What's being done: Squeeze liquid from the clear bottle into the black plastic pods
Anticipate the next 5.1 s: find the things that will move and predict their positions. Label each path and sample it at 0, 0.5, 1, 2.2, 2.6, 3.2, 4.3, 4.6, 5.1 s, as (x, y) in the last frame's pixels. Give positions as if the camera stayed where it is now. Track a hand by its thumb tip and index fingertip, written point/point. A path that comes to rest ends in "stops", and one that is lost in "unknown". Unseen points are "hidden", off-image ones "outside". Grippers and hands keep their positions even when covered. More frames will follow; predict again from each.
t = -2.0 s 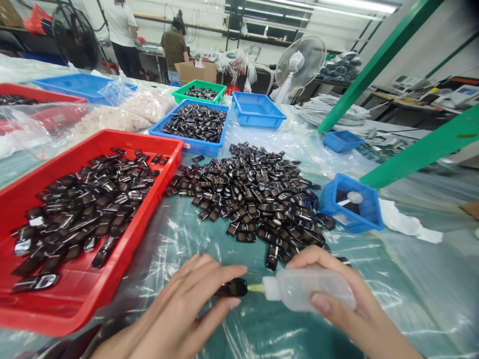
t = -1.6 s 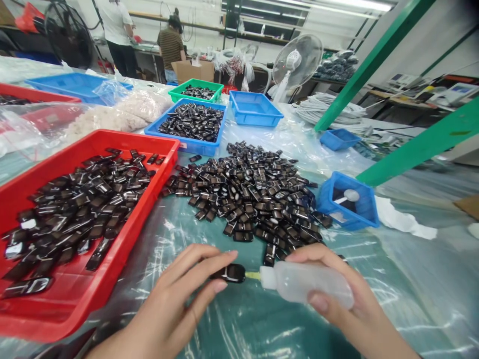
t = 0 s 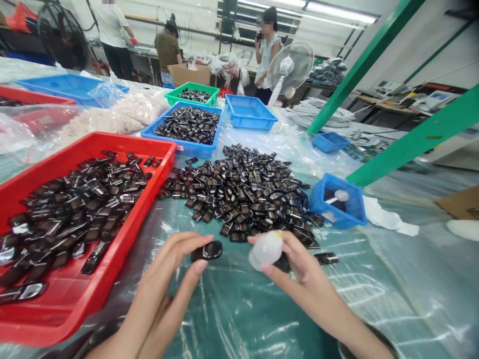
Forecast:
clear squeeze bottle with yellow nozzle: (266, 250) (251, 250) (251, 250) (251, 250) (251, 250) (249, 256) (290, 273) (292, 276) (291, 282)
black plastic pod: (207, 251) (220, 276) (226, 286) (237, 301) hidden hidden hidden hidden hidden
black plastic pod: hidden hidden hidden hidden hidden hidden (213, 250) (214, 258) (221, 273)
left hand: (200, 258)/(212, 240) (215, 290)/(222, 263) (222, 299)/(232, 273) (213, 321)/(240, 298) (117, 226)/(104, 187) (204, 226)/(202, 217) (209, 253)/(227, 238) (210, 262)/(229, 243) (220, 282)/(239, 257)
right hand: (262, 259)/(260, 238) (351, 226)/(343, 225) (321, 231)/(318, 221) (246, 291)/(234, 290) (271, 257)/(286, 227) (244, 269)/(241, 241) (288, 278)/(274, 252) (286, 280)/(275, 261) (287, 293)/(271, 264)

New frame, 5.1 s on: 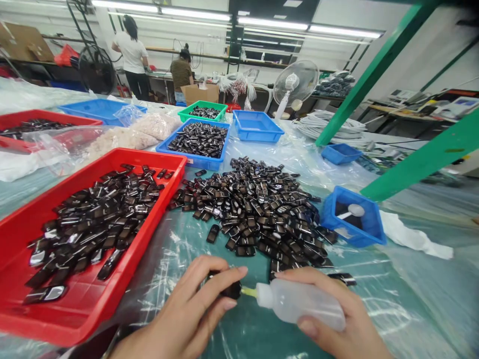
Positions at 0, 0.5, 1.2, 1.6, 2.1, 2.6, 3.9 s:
clear squeeze bottle with yellow nozzle: (301, 303) (300, 304) (298, 301) (302, 299) (307, 301) (293, 282) (259, 265)
black plastic pod: (227, 287) (228, 294) (226, 291) (235, 285) (233, 287) (224, 272) hidden
left hand: (226, 297)/(245, 272) (227, 304)/(246, 276) (234, 300)/(245, 275) (224, 287)/(249, 277) (227, 291)/(244, 273) (219, 282)/(232, 265) unknown
right hand: (294, 313)/(278, 281) (290, 313)/(278, 284) (291, 311)/(278, 282) (295, 308)/(283, 278) (297, 314)/(284, 281) (286, 285)/(274, 258) (341, 253)/(339, 242)

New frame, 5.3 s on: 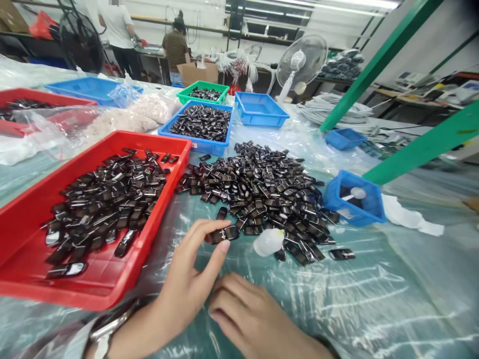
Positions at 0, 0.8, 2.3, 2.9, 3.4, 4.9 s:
clear squeeze bottle with yellow nozzle: (268, 242) (268, 242) (271, 242) (299, 240) (308, 256) hidden
black plastic pod: (224, 234) (248, 266) hidden hidden hidden hidden
black plastic pod: (222, 213) (222, 213) hidden (234, 251) (243, 247) (249, 262)
left hand: (221, 239)/(230, 225) (238, 265)/(252, 256) (227, 228)/(225, 220) (245, 246)/(237, 266) (241, 247)/(245, 258) (252, 273)/(257, 255)
right hand: (215, 302)/(212, 316) (265, 271)/(273, 274) (266, 251)/(265, 233) (291, 243)/(285, 222) (299, 257)/(294, 238) unknown

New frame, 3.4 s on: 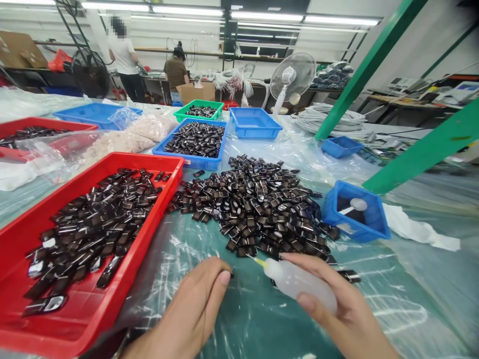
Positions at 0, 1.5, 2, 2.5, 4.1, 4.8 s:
clear squeeze bottle with yellow nozzle: (301, 285) hidden hidden hidden (263, 272) (264, 268)
black plastic pod: (229, 275) (231, 297) (229, 299) (229, 296) (217, 299) (224, 308)
left hand: (228, 275)/(234, 287) (235, 309)/(243, 285) (234, 310)/(242, 288) (234, 313)/(247, 276) (227, 304)/(230, 288) unknown

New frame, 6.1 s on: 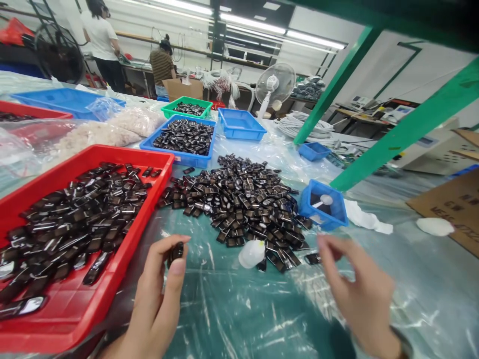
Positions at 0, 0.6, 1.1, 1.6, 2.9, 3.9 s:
clear squeeze bottle with yellow nozzle: (251, 254) (251, 254) (251, 254) (251, 254) (281, 254) (291, 280)
black plastic pod: (175, 254) (196, 263) (213, 282) (218, 303) hidden hidden
left hand: (179, 257)/(186, 240) (202, 269)/(208, 252) (215, 292)/(227, 268) (216, 313)/(233, 284) (228, 263)/(226, 278) (222, 275)/(232, 266)
right hand: (312, 248)/(304, 237) (214, 264)/(205, 274) (227, 279)/(228, 282) (223, 297)/(224, 297) (270, 256)/(265, 238) (279, 288)/(274, 263)

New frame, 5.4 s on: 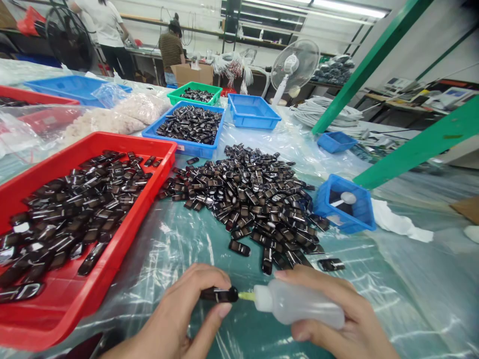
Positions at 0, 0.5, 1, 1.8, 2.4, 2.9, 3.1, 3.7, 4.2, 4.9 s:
clear squeeze bottle with yellow nozzle: (299, 303) (299, 301) (298, 300) (260, 261) (238, 260) (238, 260) (238, 260) (238, 260) (248, 257) (278, 260)
black plastic pod: (220, 294) (225, 287) (224, 290) (187, 239) (179, 241) (201, 280) (212, 294) (225, 332) hidden hidden
left hand: (223, 300)/(233, 287) (215, 292)/(237, 266) (219, 297)/(237, 274) (186, 240)/(198, 230) (178, 248)/(189, 233) (200, 288)/(215, 267) (209, 305)/(228, 279) (192, 326)/(222, 292) (205, 231)/(207, 214) (208, 244)/(215, 240)
right hand: (288, 321)/(277, 279) (285, 323)/(277, 277) (288, 315)/(275, 276) (256, 266)/(258, 247) (219, 299)/(204, 294) (245, 299)/(234, 315) (240, 300)/(235, 296) (243, 317)/(253, 307) (246, 261)/(246, 244) (265, 259)/(261, 239)

